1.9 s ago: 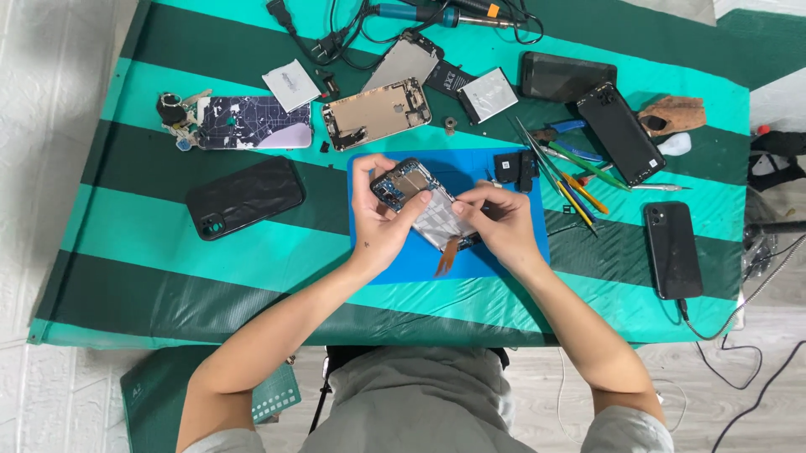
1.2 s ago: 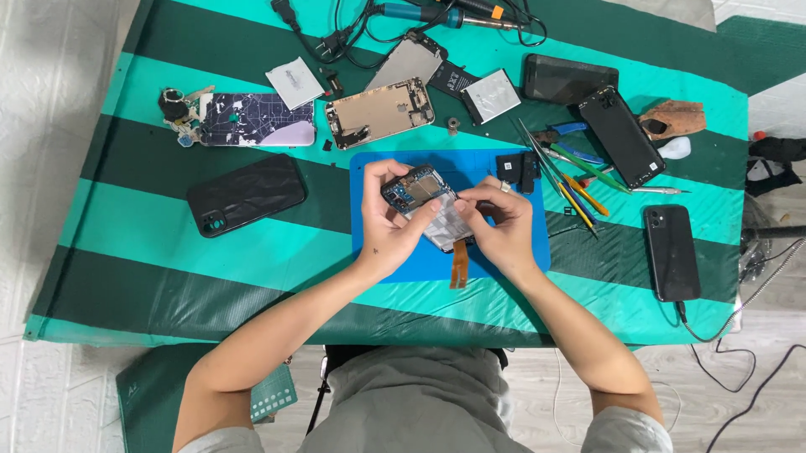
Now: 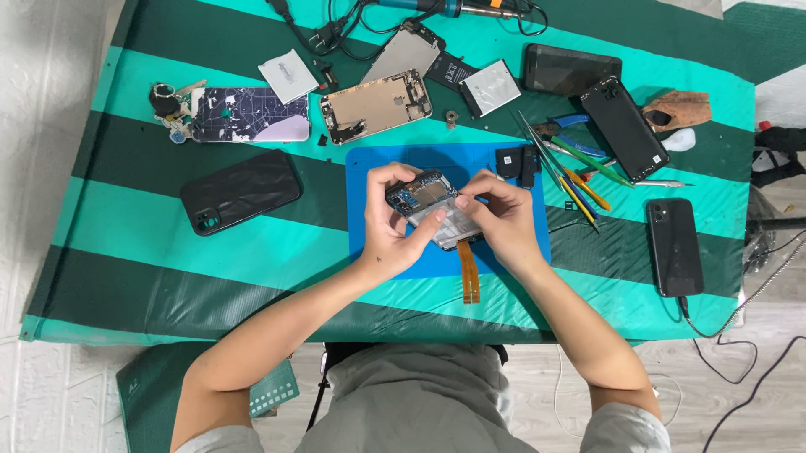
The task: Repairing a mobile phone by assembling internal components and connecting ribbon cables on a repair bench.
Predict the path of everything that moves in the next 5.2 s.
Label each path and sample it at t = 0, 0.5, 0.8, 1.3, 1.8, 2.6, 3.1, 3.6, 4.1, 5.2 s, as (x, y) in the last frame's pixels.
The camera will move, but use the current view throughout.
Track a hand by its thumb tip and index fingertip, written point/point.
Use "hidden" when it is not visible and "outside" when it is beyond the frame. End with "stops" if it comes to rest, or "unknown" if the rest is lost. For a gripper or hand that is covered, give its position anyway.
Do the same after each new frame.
opened phone chassis with orange ribbon cable: (435, 209) (436, 210) (437, 210) (435, 209) (430, 213) (434, 215) (429, 209) (419, 198) (411, 191) (434, 140)
left hand: (435, 208)/(403, 179) (431, 201)/(404, 182) (437, 201)/(410, 182) (438, 202)/(410, 183) (440, 202)/(405, 189) (441, 202)/(415, 186) (429, 189)/(402, 169) (410, 171)/(380, 155) (401, 163)/(367, 148) (448, 209)/(418, 144)
right hand: (457, 197)/(456, 200) (457, 198)/(458, 195) (459, 199)/(461, 187) (458, 199)/(461, 196) (451, 203)/(452, 205) (454, 205)/(455, 194) (456, 209)/(451, 192) (461, 207)/(453, 194) (459, 204)/(452, 187) (461, 200)/(473, 156)

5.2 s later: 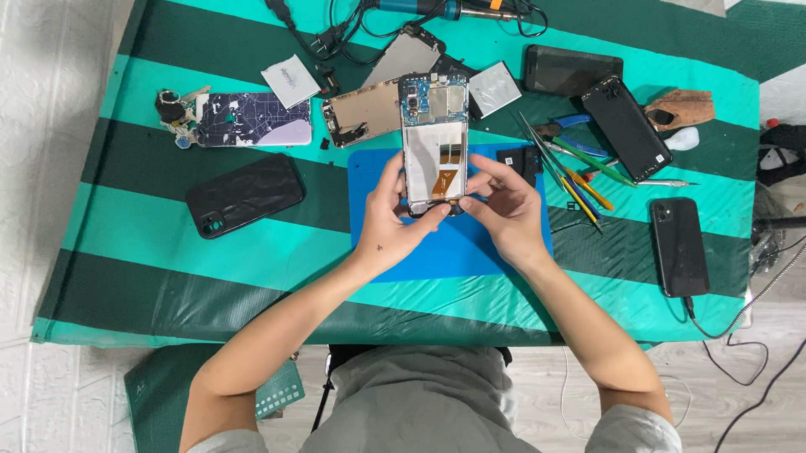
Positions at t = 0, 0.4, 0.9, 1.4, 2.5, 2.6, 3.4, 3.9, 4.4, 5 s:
opened phone chassis with orange ribbon cable: (435, 142) (433, 143) (436, 141) (438, 142) (435, 144) (438, 146) (636, 73) (672, 67) (666, 65) (537, 90)
small black speaker module: (530, 164) (530, 164) (530, 164) (530, 164) (530, 164) (530, 164) (530, 164) (530, 164) (536, 156) (451, 151)
left hand: (448, 210)/(418, 147) (443, 206)/(422, 147) (445, 204)/(423, 147) (429, 184)/(430, 148) (416, 176)/(420, 149) (417, 178)/(423, 151) (408, 168)/(414, 161) (519, 197)/(532, 158) (523, 186)/(550, 114) (463, 160)/(460, 139)
right hand: (462, 202)/(474, 158) (460, 202)/(474, 157) (460, 197)/(469, 160) (463, 193)/(466, 156) (459, 196)/(457, 172) (460, 195)/(456, 176) (595, 131)/(616, 105) (626, 127)/(646, 103) (618, 130)/(642, 102) (526, 147)/(533, 121)

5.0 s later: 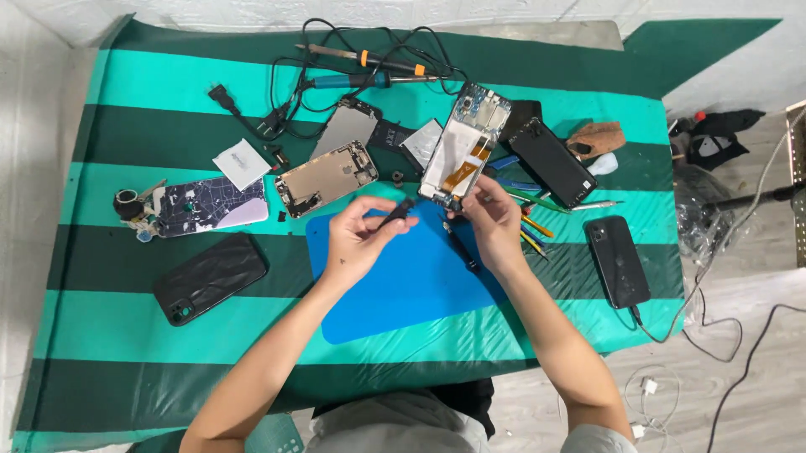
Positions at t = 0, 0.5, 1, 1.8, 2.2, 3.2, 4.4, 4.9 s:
opened phone chassis with orange ribbon cable: (465, 147) (445, 161) (431, 168) (426, 175) (424, 176) (420, 179) (426, 200) (411, 181)
small black speaker module: (395, 214) (409, 213) (413, 224) (411, 227) (413, 228) (413, 236) (410, 242) (405, 236)
left hand: (406, 221)/(401, 202) (395, 220)/(397, 204) (389, 221)/(386, 211) (387, 220)/(384, 211) (388, 221)/(387, 210) (402, 233)/(394, 213) (415, 241)/(408, 224) (407, 233)/(397, 206)
right hand: (464, 197)/(466, 173) (449, 212)/(449, 189) (442, 217)/(441, 193) (432, 228)/(432, 203) (433, 229)/(431, 203) (435, 242)/(432, 204) (427, 238)/(433, 230) (427, 240)/(422, 221)

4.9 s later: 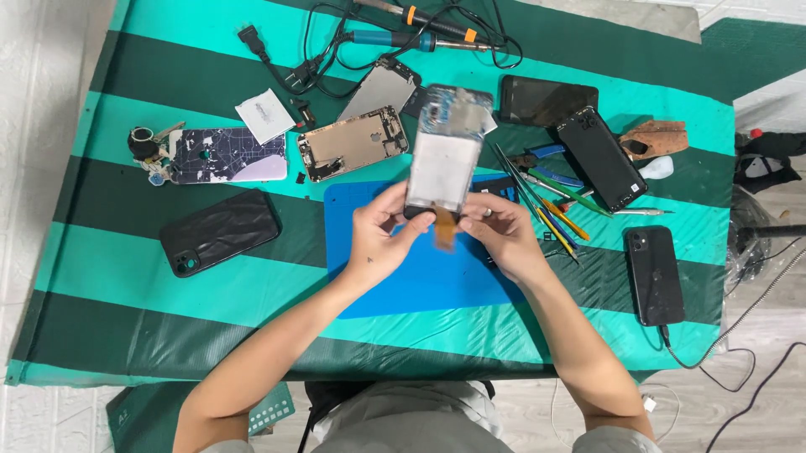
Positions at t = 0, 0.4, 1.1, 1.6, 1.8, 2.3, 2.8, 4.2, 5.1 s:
opened phone chassis with orange ribbon cable: (446, 156) (443, 152) (454, 167) (431, 162) (426, 162) (429, 183) (446, 168) (436, 228) (455, 234)
small black speaker module: (431, 215) (431, 215) (437, 227) (432, 222) (434, 224) (432, 226) (447, 230) (486, 213) (487, 198)
left hand: (433, 212)/(426, 182) (427, 210)/(420, 178) (437, 220)/(432, 196) (434, 218)/(424, 192) (437, 221)/(423, 195) (439, 225)/(419, 211) (443, 237)/(437, 201) (425, 226)/(443, 215) (440, 235)/(442, 220)
right hand: (453, 224)/(451, 203) (450, 230)/(449, 198) (446, 226)/(450, 220) (437, 238)/(439, 219) (440, 237)/(443, 217) (446, 231)/(446, 217) (470, 216)/(463, 216) (480, 221)/(484, 197) (482, 210)/(483, 189)

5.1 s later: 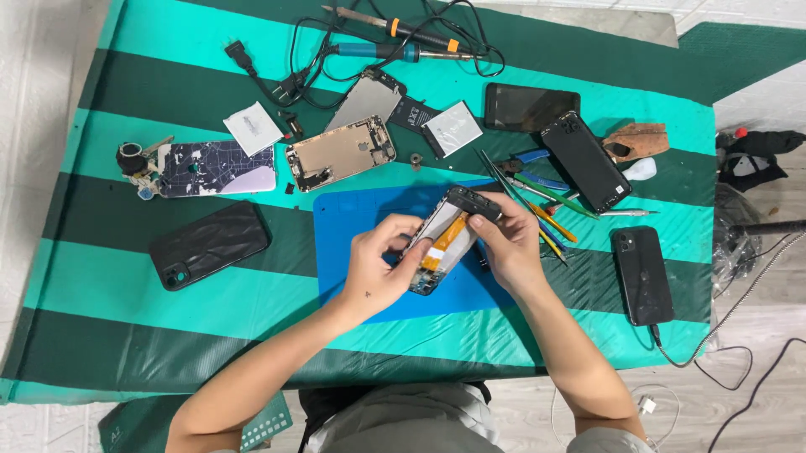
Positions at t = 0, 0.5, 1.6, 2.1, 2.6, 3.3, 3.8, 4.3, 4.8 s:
opened phone chassis with orange ribbon cable: (443, 240) (428, 257) (425, 262) (416, 270) (411, 274) (422, 274) (422, 266) (417, 259) (390, 252)
small black speaker module: (474, 204) (445, 237) (441, 229) (430, 224) (427, 221) (430, 222) (439, 227) (445, 238) (435, 240)
left hand: (428, 241)/(430, 226) (424, 241)/(429, 230) (416, 236)/(422, 218) (399, 228)/(408, 222) (399, 226)/(409, 226) (406, 228)/(415, 208) (421, 233)/(422, 227) (425, 243)/(430, 242) (423, 243)/(423, 238)
right hand: (470, 215)/(470, 195) (445, 248)/(444, 227) (448, 241)/(445, 215) (436, 242)/(430, 221) (429, 235)/(424, 212) (440, 234)/(436, 206) (444, 244)/(447, 213) (447, 248)/(447, 224) (430, 246)/(428, 233)

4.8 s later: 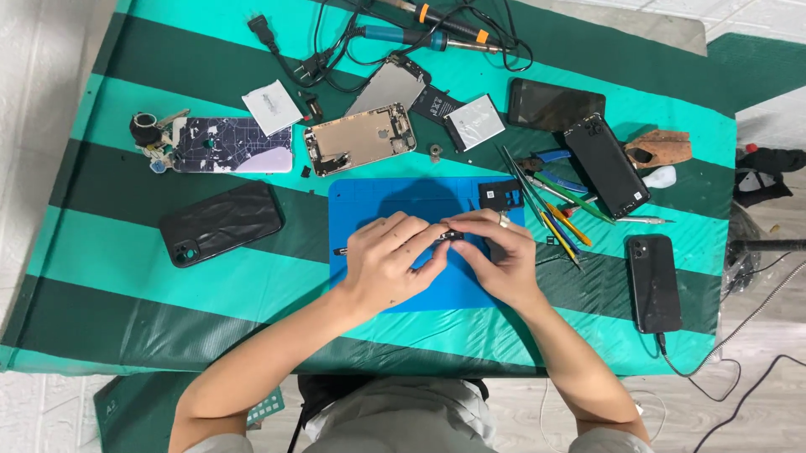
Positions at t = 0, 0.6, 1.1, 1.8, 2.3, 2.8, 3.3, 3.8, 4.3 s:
opened phone chassis with orange ribbon cable: (409, 243) (409, 246) (413, 240) (414, 230) (414, 231) (414, 233) (415, 237) (424, 245) (421, 231)
small black speaker module: (456, 234) (455, 235) (459, 229) (457, 224) (456, 225) (458, 223) (455, 222) (456, 226) (448, 211)
left hand: (444, 236)/(445, 232) (445, 237)/(442, 236) (440, 230)/(443, 228) (429, 225)/(436, 221) (428, 226)/(435, 221) (434, 226)/(435, 223) (435, 233)/(439, 222) (435, 243)/(444, 233) (418, 221)/(434, 208)
right hand: (449, 240)/(448, 226) (454, 234)/(449, 227) (453, 233)/(443, 220) (451, 236)/(454, 190) (450, 234)/(449, 195) (444, 227)/(444, 210) (450, 226)/(448, 212) (458, 227)/(445, 215) (449, 223)/(454, 197)

